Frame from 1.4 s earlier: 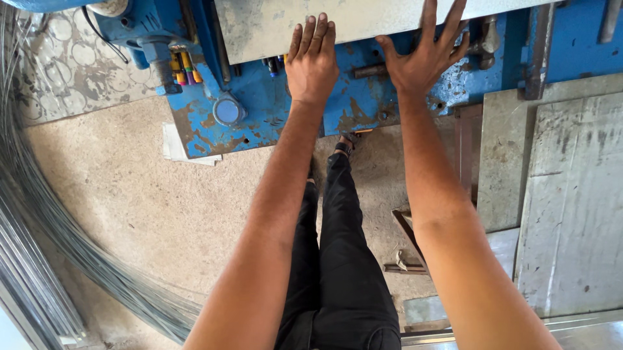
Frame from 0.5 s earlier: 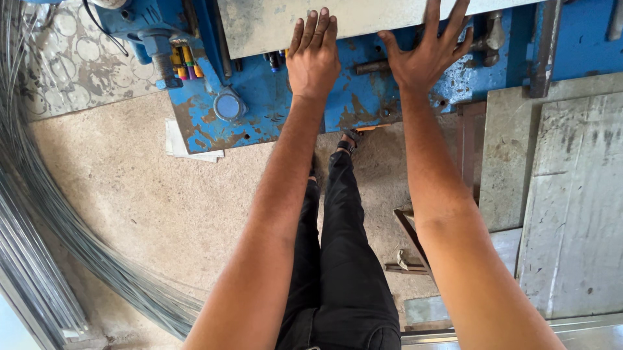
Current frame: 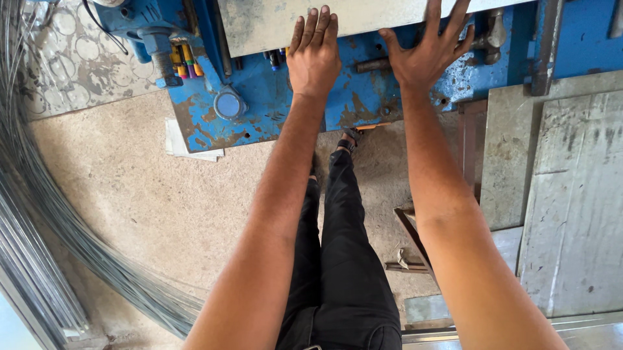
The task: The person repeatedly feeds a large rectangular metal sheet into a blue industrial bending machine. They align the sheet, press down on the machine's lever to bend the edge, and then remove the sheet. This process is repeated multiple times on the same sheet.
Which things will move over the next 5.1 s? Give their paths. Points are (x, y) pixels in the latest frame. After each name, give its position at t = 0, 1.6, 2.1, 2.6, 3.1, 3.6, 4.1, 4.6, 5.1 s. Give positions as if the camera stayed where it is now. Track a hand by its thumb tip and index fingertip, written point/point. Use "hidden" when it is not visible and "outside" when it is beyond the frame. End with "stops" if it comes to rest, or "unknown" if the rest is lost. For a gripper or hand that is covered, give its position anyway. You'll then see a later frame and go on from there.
long galvanized metal sheet: (385, 16) outside outside outside hidden hidden hidden hidden hidden
long metal sheet stamped AM/NS INDIA: (589, 337) (589, 337) (589, 337) (589, 337) (505, 206) (482, 236) (469, 243) (467, 235) (526, 226)
left hand: (328, 31)/(332, 15) (343, 139)/(356, 123) (423, 217)/(405, 210) (492, 184)/(481, 184) (362, 255)/(353, 251) (388, 294)/(384, 287) (383, 293)/(372, 286) (364, 241)/(352, 216) (378, 175)/(352, 170)
right hand: (381, 34)/outside (392, 145)/(404, 141) (495, 239)/(484, 244) (612, 259)/(606, 255) outside/(402, 343) outside outside (353, 340)/(346, 330) (383, 330)/(380, 311)

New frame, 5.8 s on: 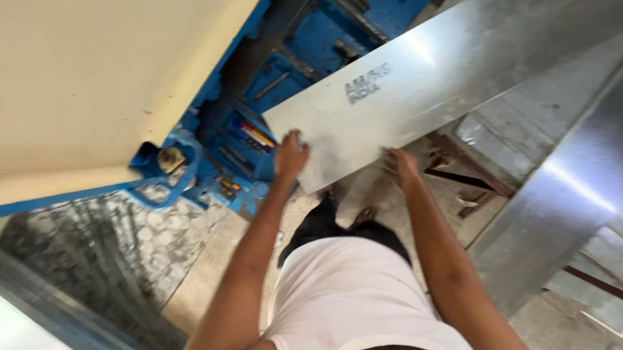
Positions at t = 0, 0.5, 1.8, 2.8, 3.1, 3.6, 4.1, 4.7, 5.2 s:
long metal sheet stamped AM/NS INDIA: (438, 68) (440, 58) (394, 75) (349, 41) (345, 42) (352, 37) (328, 50) (283, 46) (265, 54)
left hand: (308, 142)/(299, 131) (279, 147)/(259, 139) (241, 152)/(239, 154) (200, 134)/(201, 142) (200, 133)/(199, 139) (200, 138)/(199, 145) (202, 151)/(205, 155) (202, 137)/(205, 139) (186, 140)/(193, 142)
right hand: (397, 148)/(394, 147) (400, 144)/(401, 142) (448, 108)/(449, 102) (394, 85)/(394, 77) (392, 81)/(390, 81) (395, 80)/(395, 71) (380, 71)/(384, 86) (337, 68)/(340, 72) (300, 114)/(302, 112)

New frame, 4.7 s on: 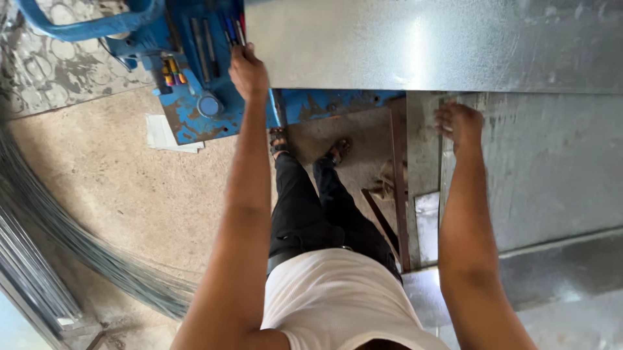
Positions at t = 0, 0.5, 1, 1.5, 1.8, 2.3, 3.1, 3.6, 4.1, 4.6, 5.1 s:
long metal sheet stamped AM/NS INDIA: (448, 44) (421, 34) (404, 27) (392, 18) (390, 17) (386, 12) (367, 25) (362, 29) (364, 32) (380, 17) (384, 18)
left hand: (247, 47)/(247, 50) (223, 32)/(226, 40) (217, 29)/(220, 34) (217, 28)/(219, 33) (211, 34)/(216, 41) (216, 20)/(211, 18) (219, 33)/(217, 38) (228, 36)/(223, 41) (225, 34)/(222, 40) (223, 26)/(221, 24) (221, 26)/(220, 26)
right hand: (453, 101)/(445, 104) (378, 112)/(376, 109) (366, 74)/(377, 46) (374, 57)/(378, 35) (375, 56)/(381, 31) (376, 42)/(383, 10) (374, 42)/(393, 11) (371, 43)/(392, 14) (373, 47)/(398, 17) (372, 46)/(391, 16) (372, 44)/(391, 16)

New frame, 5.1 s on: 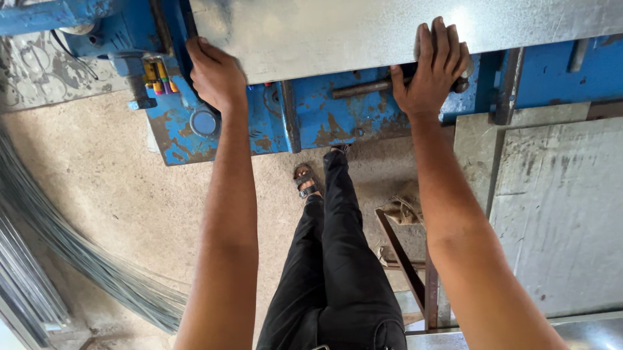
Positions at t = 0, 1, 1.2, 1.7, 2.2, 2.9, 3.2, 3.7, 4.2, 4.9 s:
long metal sheet stamped AM/NS INDIA: (414, 31) (419, 31) (416, 32) (411, 35) (404, 38) (394, 44) (391, 43) (401, 39) (400, 39) (403, 33)
left hand: (202, 40)/(203, 39) (201, 40)/(199, 36) (200, 40)/(199, 36) (200, 40)/(198, 36) (200, 37)/(200, 34) (200, 38)/(199, 31) (201, 36)/(198, 28) (201, 30)/(200, 26) (203, 32)/(199, 27) (199, 26)/(196, 20)

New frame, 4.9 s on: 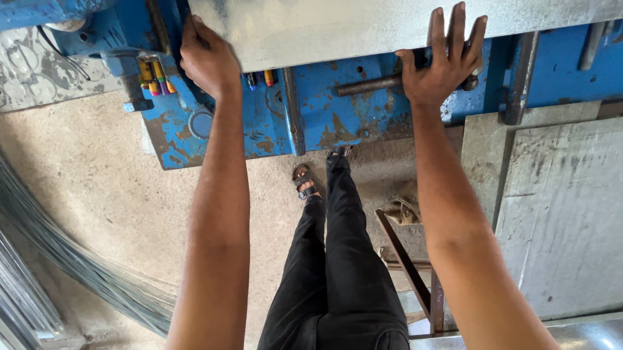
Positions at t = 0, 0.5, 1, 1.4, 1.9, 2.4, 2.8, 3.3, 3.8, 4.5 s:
long metal sheet stamped AM/NS INDIA: (409, 24) (404, 34) (406, 35) (400, 40) (394, 42) (389, 45) (382, 48) (382, 47) (408, 30) outside
left hand: (197, 21)/(194, 15) (195, 21)/(191, 14) (196, 18)/(191, 12) (197, 20)/(192, 13) (197, 21)/(191, 13) (198, 23)/(198, 22) (201, 26)/(201, 29) (202, 25)/(201, 27) (198, 20)/(191, 13) (225, 96)/(213, 93)
right hand: (399, 50)/(439, 12) (398, 51)/(439, 13) (399, 50)/(440, 11) (398, 52)/(441, 11) (400, 48)/(441, 10) (400, 50)/(440, 15) (402, 50)/(440, 15) (402, 49)/(440, 14) (393, 48)/(435, 9) (418, 120)/(448, 80)

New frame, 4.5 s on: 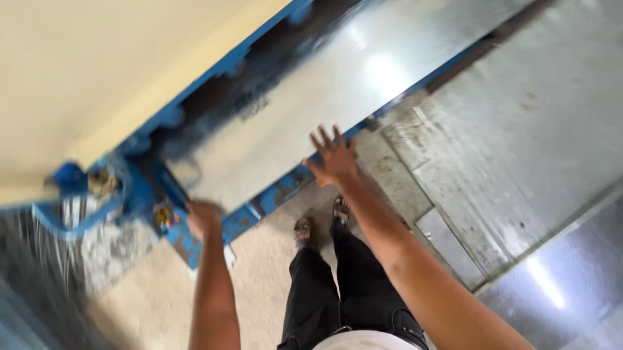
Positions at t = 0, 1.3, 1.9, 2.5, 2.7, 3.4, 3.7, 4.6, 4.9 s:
long metal sheet stamped AM/NS INDIA: (346, 97) (413, 267) hidden hidden hidden hidden hidden hidden hidden
long plain galvanized metal sheet: (565, 287) (565, 287) (565, 287) (565, 287) (542, 268) (422, 240) (423, 239) (453, 263) (464, 244)
left hand: (198, 201)/(192, 202) outside outside (382, 271)/(385, 265) (399, 211)/(393, 201) (327, 301)/(328, 281) (331, 302)/(328, 290) (346, 321)/(346, 308) (336, 327)/(337, 318)
right hand: (304, 163)/(312, 135) (162, 259)/(155, 234) (301, 242)/(302, 227) outside outside (383, 334)/(395, 340) (385, 335)/(398, 335) (370, 318)/(394, 322) (356, 312)/(375, 309)

